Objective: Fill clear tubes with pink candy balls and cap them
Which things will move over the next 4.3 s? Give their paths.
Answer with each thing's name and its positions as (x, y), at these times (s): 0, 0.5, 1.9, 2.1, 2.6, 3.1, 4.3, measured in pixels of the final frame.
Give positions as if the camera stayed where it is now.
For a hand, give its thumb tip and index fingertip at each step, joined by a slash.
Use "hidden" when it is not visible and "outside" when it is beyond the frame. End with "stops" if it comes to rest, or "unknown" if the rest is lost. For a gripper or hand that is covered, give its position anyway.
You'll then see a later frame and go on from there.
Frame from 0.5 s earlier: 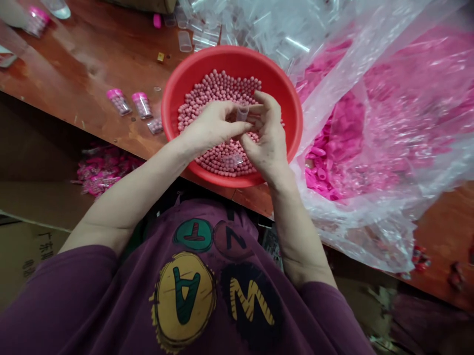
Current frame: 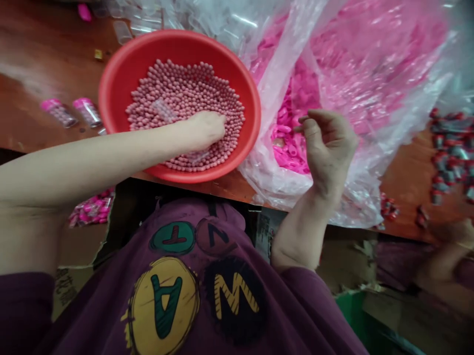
clear plastic tube: hidden hidden (177, 126) (181, 132) (183, 135) (185, 137) (179, 136)
pink plastic cap: hidden hidden (190, 111) (190, 112) (187, 114) (199, 109) (182, 123)
right hand: (307, 119)/(305, 111) (278, 149)/(273, 151) (205, 124)/(210, 114) (211, 125)/(209, 113) (208, 122)/(203, 110) (222, 118)/(209, 110) (210, 131)/(205, 108)

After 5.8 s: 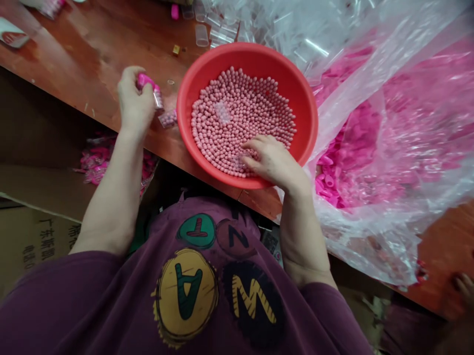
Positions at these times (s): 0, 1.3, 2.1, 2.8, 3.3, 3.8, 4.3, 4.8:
clear plastic tube: (243, 160) hidden (260, 148) stops
pink plastic cap: hidden hidden (304, 130) (272, 131) (262, 135) (265, 136) (260, 137) (259, 137)
right hand: (245, 156)/(240, 152) (336, 169)/(329, 164) (314, 141)/(304, 124) (280, 133)/(274, 128) (270, 138)/(263, 135) (278, 145)/(282, 119) (242, 154)/(259, 127) (239, 155)/(257, 128)

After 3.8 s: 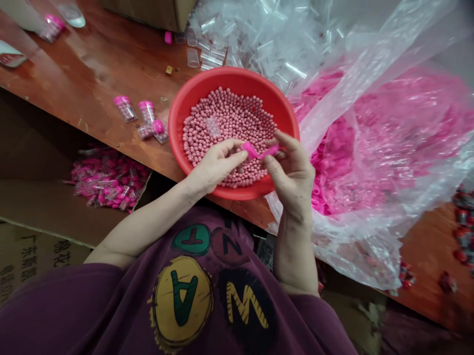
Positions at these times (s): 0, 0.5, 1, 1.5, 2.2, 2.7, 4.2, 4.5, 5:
clear plastic tube: (243, 157) (243, 159) (246, 158) (204, 148) (146, 133) stops
pink plastic cap: (250, 149) (247, 149) (247, 149) (209, 140) (155, 127) stops
clear plastic tube: (213, 127) (213, 127) (213, 127) (213, 127) (241, 144) hidden (243, 152) (243, 154) (246, 155)
left hand: (250, 152)/(252, 151) (248, 153)/(249, 151) (250, 147)/(254, 147) (179, 92)/(184, 81) (239, 152)/(249, 145) (226, 145)/(226, 151) (256, 159)/(251, 151) (255, 158)/(250, 150) (248, 161)/(255, 150)
right hand: (262, 158)/(264, 134) (231, 165)/(245, 140) (228, 166)/(244, 142) (242, 157)/(238, 148) (246, 154)/(242, 155) (306, 167)/(299, 161) (286, 163)/(283, 160) (319, 185)/(314, 186) (325, 163)/(326, 155)

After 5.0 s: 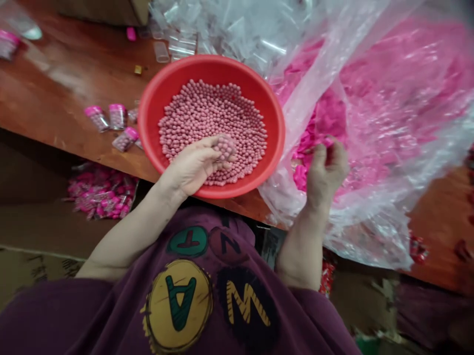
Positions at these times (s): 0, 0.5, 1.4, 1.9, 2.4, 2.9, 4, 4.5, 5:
clear plastic tube: (225, 149) (224, 147) (220, 147) (217, 151) (218, 152) (223, 157) (218, 151) (217, 152) (213, 148)
pink plastic cap: (327, 142) (230, 134) (225, 136) (222, 141) (225, 142) (226, 145) (225, 143) (223, 146) (215, 136)
left hand: (226, 155)/(231, 142) (229, 143)/(231, 140) (230, 143)/(229, 139) (228, 142)/(225, 146) (233, 148)/(229, 145) (237, 149)/(229, 149) (236, 148)/(234, 146) (244, 150)/(232, 150) (235, 140)/(222, 138)
right hand: (313, 145)/(313, 136) (233, 138)/(234, 131) (231, 141)/(228, 134) (229, 150)/(217, 143) (225, 154)/(224, 136) (213, 164)/(224, 140) (218, 157)/(225, 131) (223, 158)/(222, 142) (209, 163)/(217, 126)

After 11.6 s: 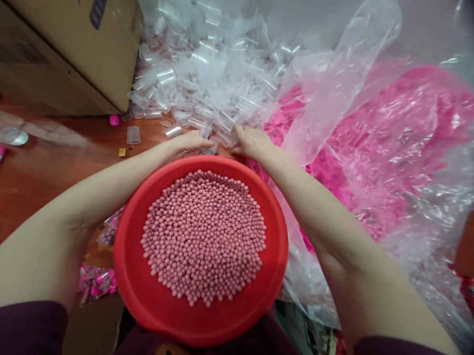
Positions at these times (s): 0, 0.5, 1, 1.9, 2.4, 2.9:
bunch of empty clear tubes: (218, 136) (201, 101) (196, 243) (194, 261) (195, 267) (195, 267)
left hand: (220, 148)/(219, 144) (209, 122)/(203, 86) (177, 238)/(188, 235) (173, 279)/(178, 259) (190, 222)/(196, 220) (181, 256)/(175, 248)
right hand: (235, 150)/(234, 131) (210, 118)/(208, 84) (218, 248)/(204, 233) (209, 295)/(208, 262) (210, 227)/(207, 224) (228, 241)/(219, 225)

